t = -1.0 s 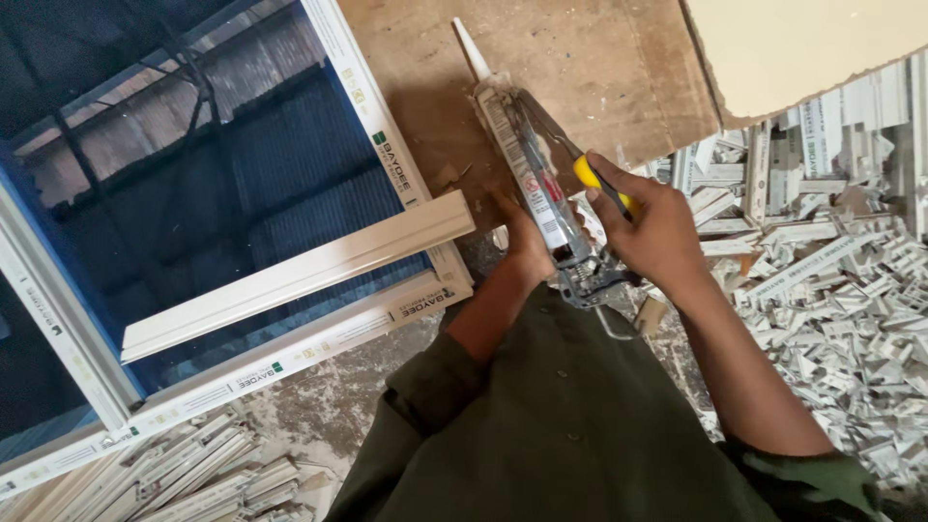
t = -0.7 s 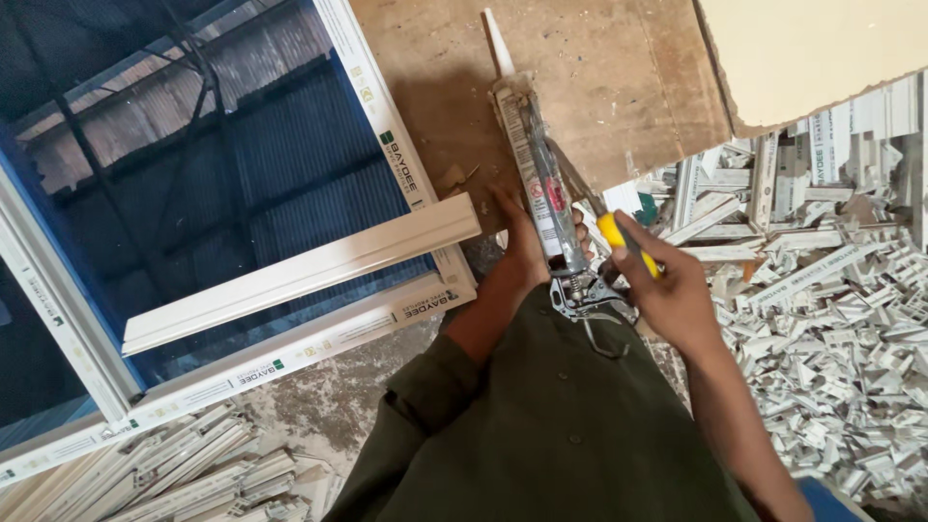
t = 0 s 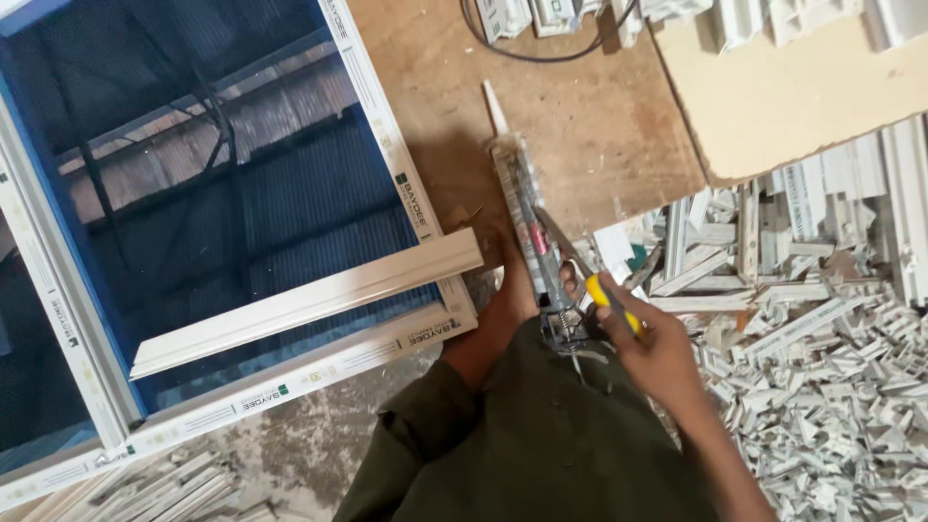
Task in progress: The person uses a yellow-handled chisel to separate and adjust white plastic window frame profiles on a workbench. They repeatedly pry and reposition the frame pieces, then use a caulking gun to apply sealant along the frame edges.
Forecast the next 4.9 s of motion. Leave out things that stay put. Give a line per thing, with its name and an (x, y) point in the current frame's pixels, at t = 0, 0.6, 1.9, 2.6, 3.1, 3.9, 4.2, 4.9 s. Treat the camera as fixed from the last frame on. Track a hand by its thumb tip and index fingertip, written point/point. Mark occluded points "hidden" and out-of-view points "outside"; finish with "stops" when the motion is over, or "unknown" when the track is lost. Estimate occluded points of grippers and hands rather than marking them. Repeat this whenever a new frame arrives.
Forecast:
caulking gun with sealant tube: (534, 239) (532, 239) (519, 230) (523, 236) (541, 233) (545, 222) stops
yellow-handled chisel: (590, 278) (588, 283) (565, 298) (552, 287) (588, 281) (619, 286) (623, 303) (597, 273)
left hand: (509, 225)/(562, 255) (558, 274)/(559, 260) (545, 268)/(553, 258) (553, 280)/(566, 278) (572, 273)/(589, 272) (575, 266)/(579, 269) (577, 261)/(585, 252) (580, 262)/(590, 250)
right hand: (603, 314)/(605, 281) (596, 317)/(600, 279) (577, 340)/(583, 294) (556, 328)/(572, 290) (591, 325)/(609, 284) (636, 340)/(639, 288) (642, 354)/(640, 305) (613, 319)/(611, 280)

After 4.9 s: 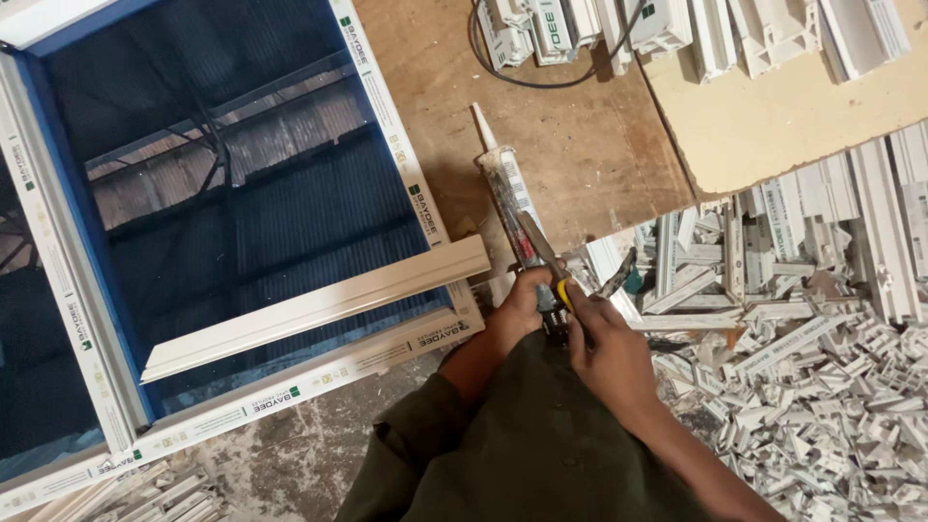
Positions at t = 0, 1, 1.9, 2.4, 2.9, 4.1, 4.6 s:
yellow-handled chisel: (560, 278) (539, 227) (555, 249) (551, 226) (554, 204) (552, 231) (549, 223)
left hand: (555, 276)/(565, 265) (546, 255)/(565, 263) (557, 261)/(565, 266) (553, 258)/(567, 264) (564, 265)/(569, 262) (560, 257)/(571, 266) (556, 246)/(564, 241)
right hand: (574, 322)/(573, 285) (551, 266)/(553, 226) (567, 288)/(565, 249) (561, 263)/(557, 223) (569, 218)/(569, 184) (561, 266)/(562, 226) (555, 255)/(562, 218)

